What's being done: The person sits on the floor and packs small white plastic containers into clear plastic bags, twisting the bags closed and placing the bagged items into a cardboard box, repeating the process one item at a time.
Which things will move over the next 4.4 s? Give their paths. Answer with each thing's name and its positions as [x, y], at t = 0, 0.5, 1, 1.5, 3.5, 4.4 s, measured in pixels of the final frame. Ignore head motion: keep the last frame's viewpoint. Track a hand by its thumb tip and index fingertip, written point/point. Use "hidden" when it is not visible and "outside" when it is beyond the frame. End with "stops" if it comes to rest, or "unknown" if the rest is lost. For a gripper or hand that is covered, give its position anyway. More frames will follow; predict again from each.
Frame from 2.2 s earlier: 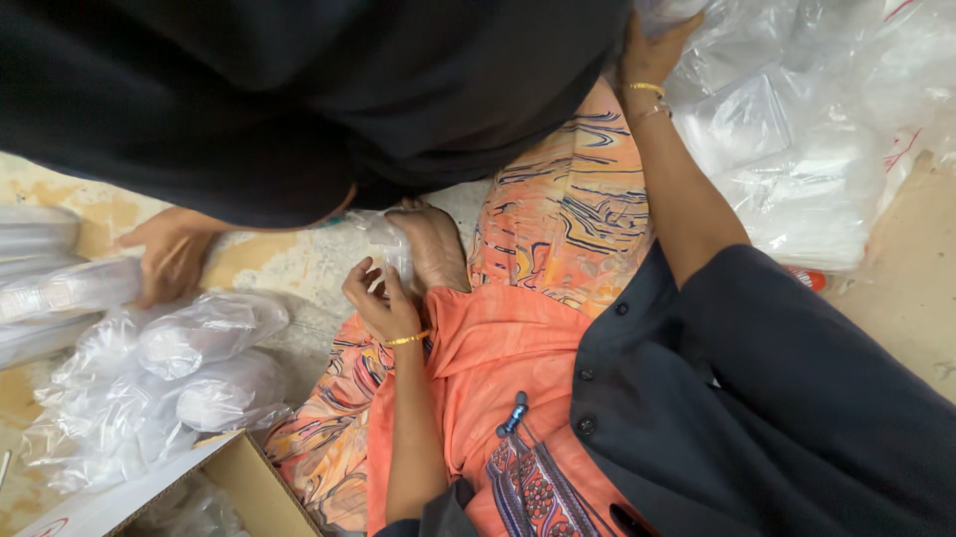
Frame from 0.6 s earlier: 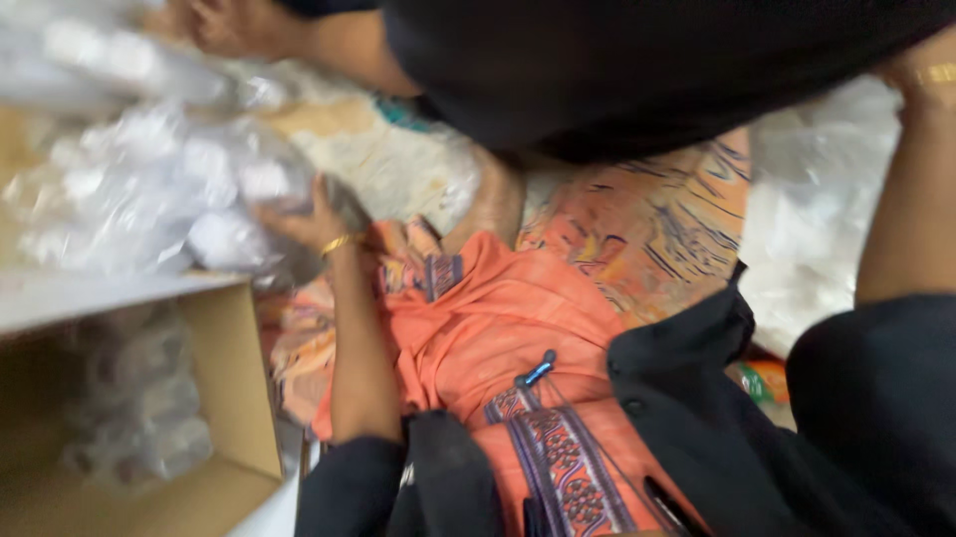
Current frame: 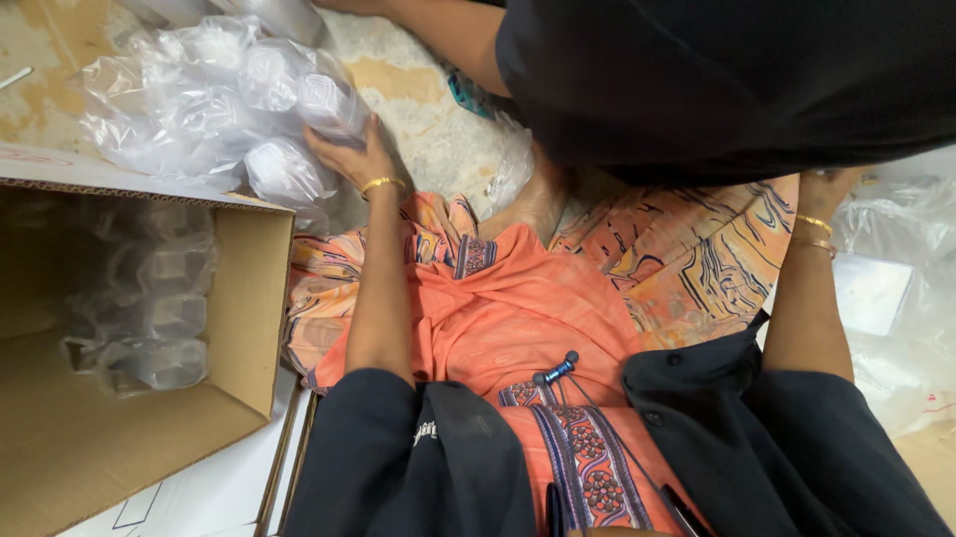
stack of clear plastic containers: [332, 107] [344, 112] [373, 57] [318, 32] outside outside
stack of clear plastic containers: hidden [842, 296] [466, 142] [377, 57] [356, 24] [356, 24]
stack of clear plastic containers: hidden hidden hidden hidden [880, 132] [928, 133]
left hand: [374, 105]/[291, 114] [399, 135]/[327, 133] [420, 70]/[348, 78] [372, 58]/[329, 83] [447, 149]/[429, 127] [435, 164]/[415, 146]
right hand: [798, 127]/[913, 102] [791, 307]/[862, 243] [463, 177]/[475, 103] [374, 101]/outside [847, 96]/[944, 88] [885, 102]/outside

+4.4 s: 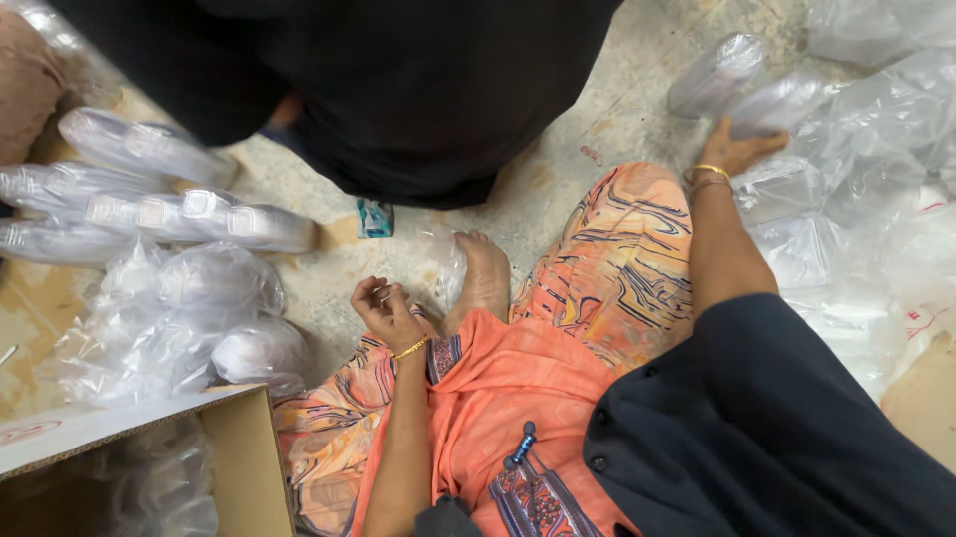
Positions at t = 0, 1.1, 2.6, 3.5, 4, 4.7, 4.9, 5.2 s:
stack of clear plastic containers: [774, 104] [310, 276] [271, 241] hidden hidden hidden hidden hidden
stack of clear plastic containers: [714, 76] [709, 79] [382, 267] [318, 267] [308, 269] stops
bunch of clear plastic bags: [439, 268] [439, 268] [439, 268] [439, 268] [453, 253] [404, 275] [393, 287] [402, 278]
left hand: [393, 283]/[370, 276] [354, 256]/[293, 277] [426, 270]/[367, 248] [371, 241]/[298, 247] [412, 257]/[397, 250] [407, 254]/[396, 251] [441, 258]/[405, 244] [430, 251]/[406, 234]
right hand: [733, 92]/[829, 107] [663, 91]/[737, 35] [437, 270]/[394, 230] [457, 218]/[455, 192] [457, 201]/[458, 184] [434, 186]/[436, 168] [438, 190]/[427, 185] [437, 209]/[416, 208]

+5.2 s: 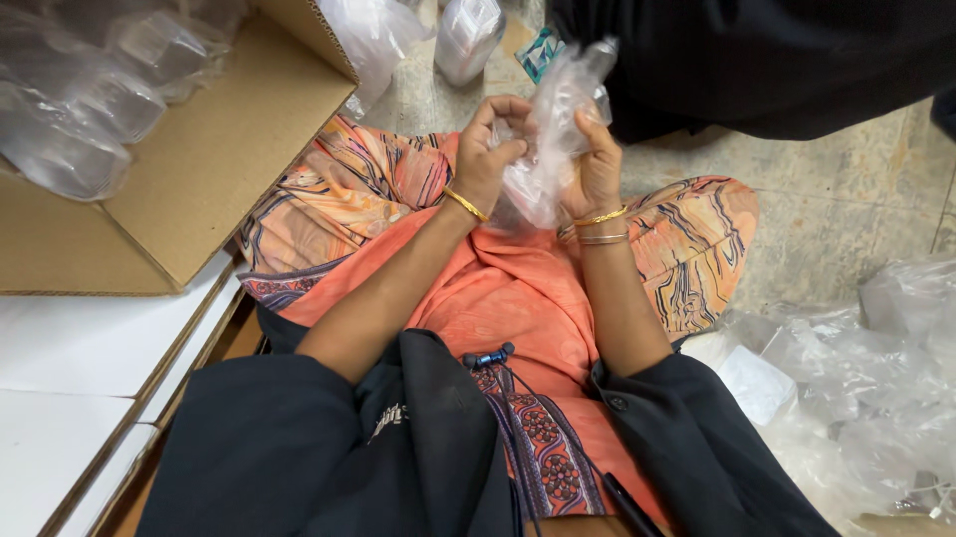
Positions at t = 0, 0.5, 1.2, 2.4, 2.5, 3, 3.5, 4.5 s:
bunch of clear plastic bags: [553, 137] [569, 136] [550, 137] [602, 106] [597, 95] [506, 125] [465, 97] [571, 153]
left hand: [526, 145]/[527, 109] [563, 176]/[524, 90] [531, 142]/[537, 138] [464, 145]/[472, 123] [452, 132]/[462, 117] [467, 154]/[474, 138] [457, 145]/[458, 135] [547, 187]/[528, 112]
right hand: [579, 121]/[558, 100] [565, 119]/[564, 95] [552, 154]/[550, 133] [720, 95]/[699, 83] [744, 98]/[723, 86] [492, 197]/[485, 183] [495, 259]/[468, 237] [560, 147]/[575, 129]

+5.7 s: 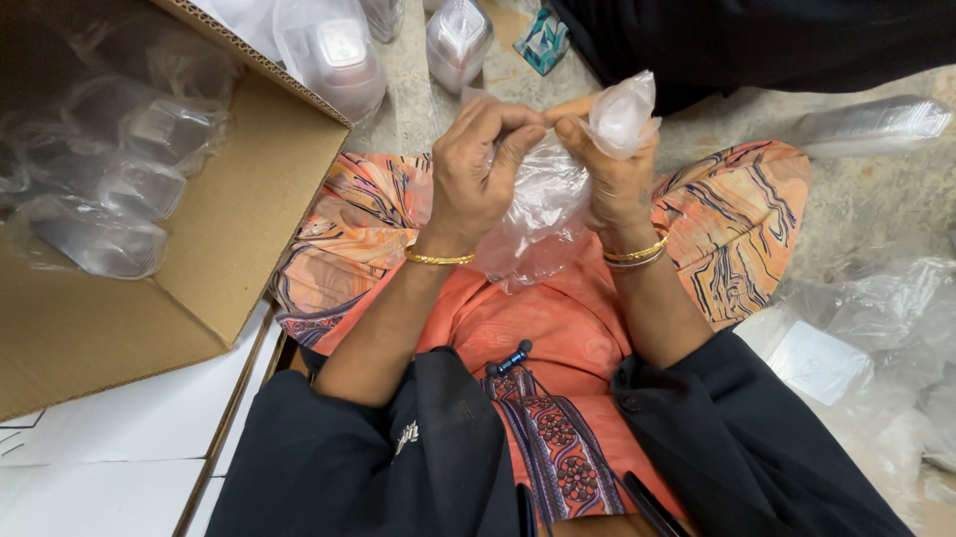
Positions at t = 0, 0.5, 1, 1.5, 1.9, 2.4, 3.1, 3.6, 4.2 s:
stack of clear plastic containers: [459, 43] [459, 43] [459, 43] [460, 64] [370, 42] outside stops
bunch of clear plastic bags: [553, 179] [543, 178] [542, 178] [557, 47] [498, 74] [556, 120] [560, 134] [553, 208] [549, 139]
clear plastic bag: hidden hidden hidden [452, 81] [369, 65] [375, 59] stops
left hand: [541, 122]/[533, 119] [541, 120]/[525, 126] [470, 149]/[456, 122] [400, 78]/[406, 72] [370, 75]/[375, 61] unknown
right hand: [551, 124]/[559, 115] [569, 107]/[565, 123] [552, 161]/[564, 160] [475, 16]/[486, 11] [434, 70]/[460, 4] [592, 61]/[607, 49] [601, 64]/[575, 67] [577, 174]/[587, 174] [599, 67]/[602, 57]

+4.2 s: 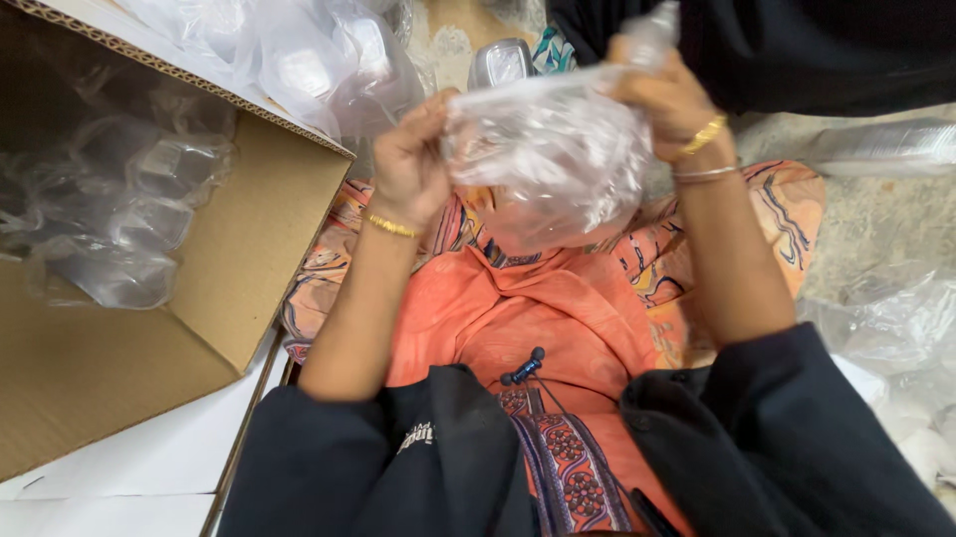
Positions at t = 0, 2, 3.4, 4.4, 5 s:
stack of clear plastic containers: hidden outside [397, 67] stops
bunch of clear plastic bags: [556, 157] [638, 179] [526, 89] [542, 107] [527, 98]
left hand: [438, 119]/[451, 107] [533, 18]/outside [543, 123]/[475, 71] [501, 130]/[483, 70] [510, 155]/[514, 133]
right hand: [607, 82]/[611, 72] [685, 114]/[705, 102] outside [561, 90]/[542, 83] [622, 67]/[620, 56]

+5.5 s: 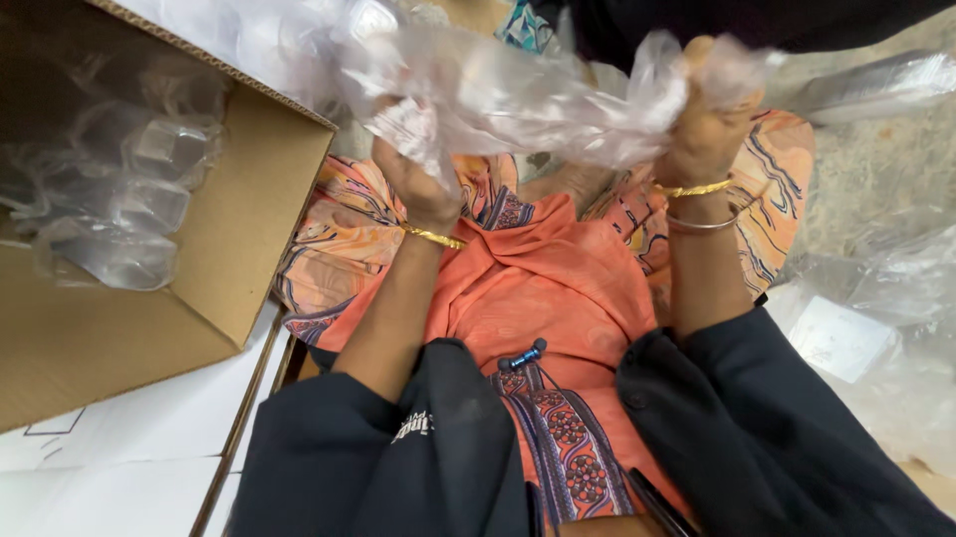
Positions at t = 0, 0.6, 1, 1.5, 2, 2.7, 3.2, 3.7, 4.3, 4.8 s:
stack of clear plastic containers: hidden [473, 95] [473, 95] [473, 95] [473, 95] [380, 120] [375, 109] stops
stack of clear plastic containers: hidden hidden hidden hidden hidden outside outside outside [488, 24] [485, 57]
bunch of clear plastic bags: [545, 104] [481, 158] [552, 131] [546, 186] [533, 89] [462, 192] [547, 106] [560, 106] [574, 104] [571, 129]
clear plastic bag: hidden hidden hidden hidden [485, 127] [376, 124] [362, 112] stops
left hand: [441, 105]/[439, 70] [616, 157]/[600, 131] [608, 170]/[582, 118] [520, 209]/[519, 193] [426, 91]/[463, 91] [375, 131]/[372, 117] unknown
right hand: [684, 63]/[686, 66] [644, 95]/[614, 104] [628, 88]/[595, 110] [629, 124]/[615, 154] [535, 46]/[541, 59] [414, 58]/[430, 43] [615, 28]/[577, 25] [637, 42]/[637, 42] [645, 39]/[631, 31] [646, 50]/[636, 45]

